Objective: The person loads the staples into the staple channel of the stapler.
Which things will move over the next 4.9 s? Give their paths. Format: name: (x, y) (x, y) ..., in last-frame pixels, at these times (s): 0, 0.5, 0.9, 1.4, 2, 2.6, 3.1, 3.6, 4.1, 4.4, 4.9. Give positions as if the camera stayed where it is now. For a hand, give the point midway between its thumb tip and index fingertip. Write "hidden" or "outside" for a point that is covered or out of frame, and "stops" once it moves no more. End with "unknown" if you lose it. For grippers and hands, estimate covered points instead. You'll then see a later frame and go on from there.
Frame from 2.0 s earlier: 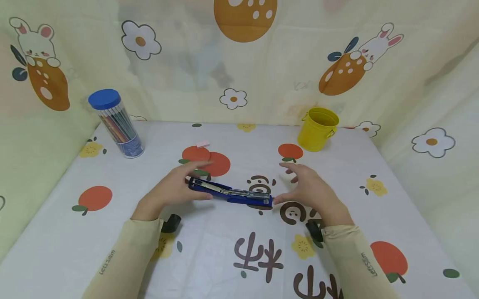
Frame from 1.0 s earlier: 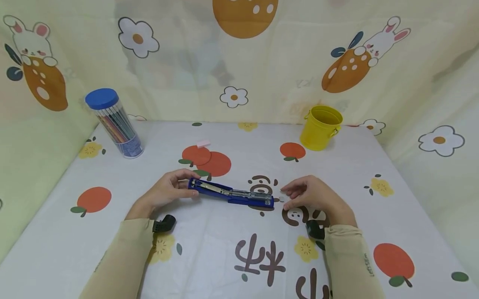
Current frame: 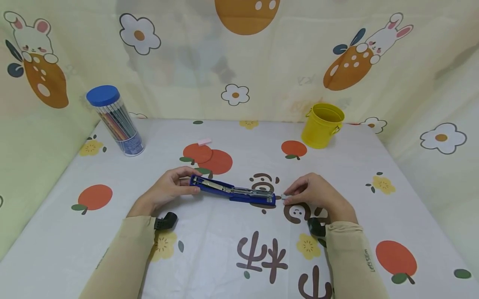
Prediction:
small silver staple strip: (284, 197) (284, 196) (283, 196) (282, 190) (264, 191) (263, 192) (261, 191) (261, 191) hidden hidden hidden
right hand: (291, 197) (290, 196) (290, 197) (287, 191) (272, 192) stops

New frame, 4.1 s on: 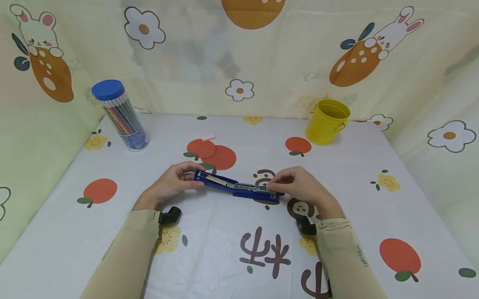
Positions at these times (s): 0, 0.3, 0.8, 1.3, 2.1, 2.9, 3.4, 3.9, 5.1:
blue stapler: (238, 189) (238, 188) (238, 188) (238, 188) (239, 189) (238, 188) (240, 187) (245, 187) (258, 188)
left hand: (213, 177) (213, 177) (213, 177) (213, 178) (213, 178) (213, 173) (219, 168) (234, 166) (265, 181)
right hand: (275, 188) (277, 189) (276, 191) (276, 192) (276, 193) (274, 182) (275, 182) (276, 181) (281, 179)

